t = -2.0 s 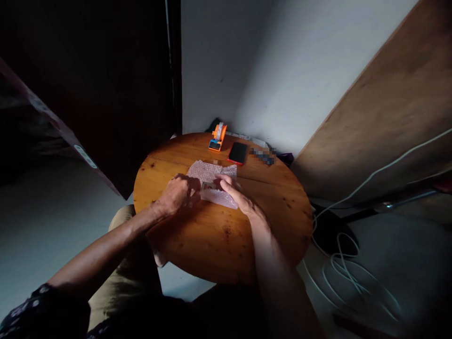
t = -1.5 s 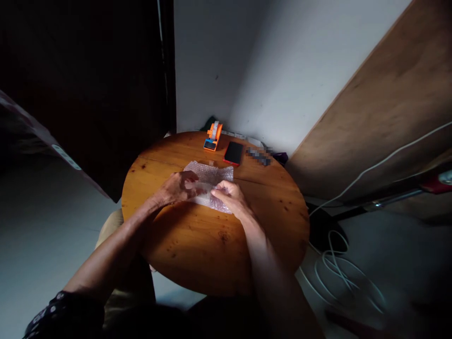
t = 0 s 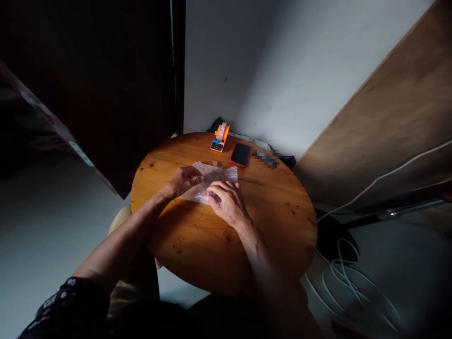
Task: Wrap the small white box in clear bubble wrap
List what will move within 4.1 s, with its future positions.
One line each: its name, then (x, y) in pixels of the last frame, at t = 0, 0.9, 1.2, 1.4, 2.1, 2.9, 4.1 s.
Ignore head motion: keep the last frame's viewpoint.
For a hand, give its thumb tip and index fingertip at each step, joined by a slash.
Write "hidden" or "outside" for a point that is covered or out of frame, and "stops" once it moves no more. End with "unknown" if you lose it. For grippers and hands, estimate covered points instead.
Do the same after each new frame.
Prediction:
clear bubble wrap sheet: (208, 182) (211, 183) (217, 181) (217, 179) (220, 186) (220, 185) (213, 179)
right hand: (209, 195)/(206, 195) (207, 195)/(201, 194) (207, 196)/(204, 184) (208, 196)/(205, 181) (228, 187)/(232, 174) (223, 192)/(225, 180) (214, 199)/(210, 176)

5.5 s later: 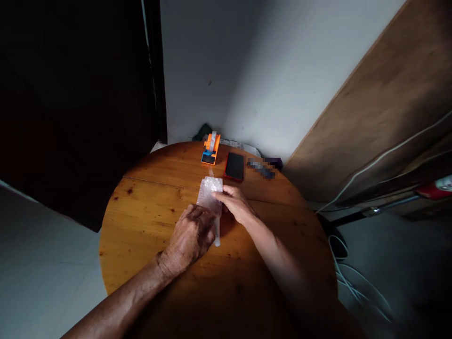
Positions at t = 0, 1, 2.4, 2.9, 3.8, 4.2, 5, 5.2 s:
clear bubble wrap sheet: (210, 202) (207, 232) (209, 224) (208, 227) stops
left hand: (210, 226)/(218, 220) (203, 232)/(207, 215) (210, 220)/(209, 211) (212, 225)/(206, 199) (212, 221)/(203, 195) (212, 222)/(203, 195) (211, 223)/(204, 196) (209, 220)/(203, 197)
right hand: (211, 194)/(211, 193) (216, 240)/(207, 240) (210, 235)/(210, 202) (211, 226)/(215, 200) (213, 225)/(211, 205) (211, 214)/(210, 201) (213, 211)/(209, 211) (211, 213)/(206, 215)

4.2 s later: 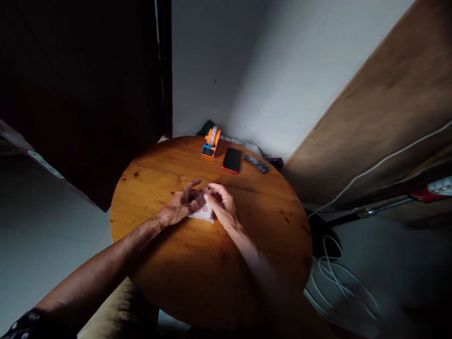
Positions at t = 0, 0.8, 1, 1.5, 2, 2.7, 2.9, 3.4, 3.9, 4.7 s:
left hand: (206, 200)/(201, 181) (206, 201)/(202, 182) (205, 199)/(201, 183) (201, 200)/(203, 193) (200, 198)/(202, 194) (202, 199)/(201, 193) (201, 198)/(201, 192) (201, 199)/(201, 191) (200, 198)/(200, 183) (201, 198)/(201, 187)
right hand: (206, 195)/(207, 186) (208, 192)/(205, 192) (207, 193)/(202, 196) (207, 200)/(200, 203) (204, 211)/(198, 208) (209, 206)/(203, 207) (217, 199)/(211, 199) (213, 198)/(214, 186) (207, 205)/(207, 185) (207, 194)/(205, 200)

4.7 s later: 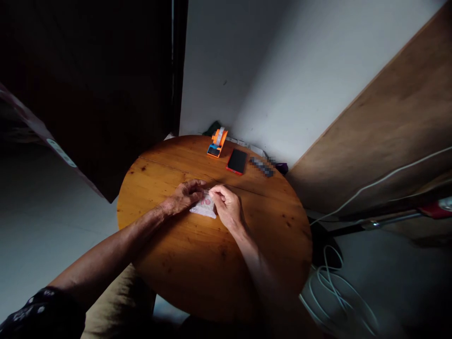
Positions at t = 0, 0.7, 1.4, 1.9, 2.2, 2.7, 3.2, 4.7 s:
left hand: (205, 195)/(205, 185) (204, 195)/(206, 195) (206, 197)/(205, 195) (208, 201)/(206, 187) (207, 201)/(207, 188) (198, 191)/(198, 179) (199, 189)/(198, 180) (204, 196)/(202, 195)
right hand: (212, 192)/(209, 197) (210, 202)/(203, 207) (207, 206)/(202, 210) (213, 205)/(213, 189) (210, 211)/(207, 194) (208, 211)/(206, 194) (207, 212)/(203, 205) (208, 182)/(209, 185)

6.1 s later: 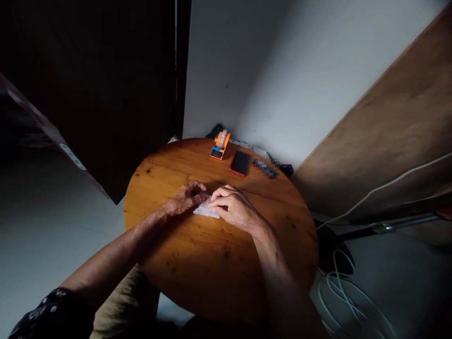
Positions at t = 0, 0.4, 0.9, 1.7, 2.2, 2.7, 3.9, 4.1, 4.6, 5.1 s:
clear bubble wrap sheet: (207, 206) (206, 207) (207, 206) (207, 206) (207, 206) (208, 206) (214, 200) (214, 203) (209, 205) (213, 203)
left hand: (207, 197)/(205, 191) (207, 198)/(205, 194) (197, 184)/(196, 181) (199, 186)/(197, 184) (199, 186)/(198, 184) (203, 197)/(205, 189) (211, 208)/(211, 183) (210, 204)/(210, 181) (209, 201)/(212, 189) (204, 192)/(207, 183)
right hand: (213, 205)/(207, 211) (213, 204)/(211, 211) (224, 193)/(223, 196) (216, 197)/(211, 198) (214, 205)/(210, 204) (216, 190)/(215, 194) (220, 187)/(220, 186) (228, 182)/(228, 181) (222, 184)/(225, 187) (227, 184)/(226, 190)

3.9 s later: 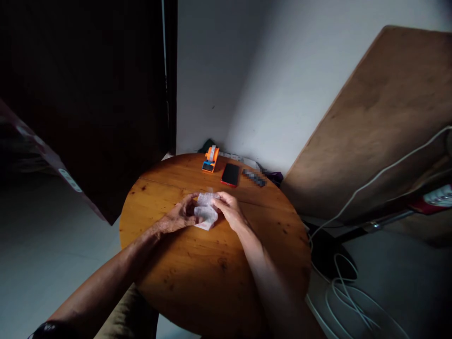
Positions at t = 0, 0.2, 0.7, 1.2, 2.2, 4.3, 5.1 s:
left hand: (203, 219)/(202, 195) (202, 216)/(202, 194) (201, 212)/(204, 201) (196, 204)/(199, 195) unknown
right hand: (211, 199)/(211, 198) (218, 193)/(218, 192) (212, 196)/(215, 198) (217, 195)/(217, 201) (222, 191)/(222, 197) (232, 199)/(229, 203) (233, 197)/(231, 192)

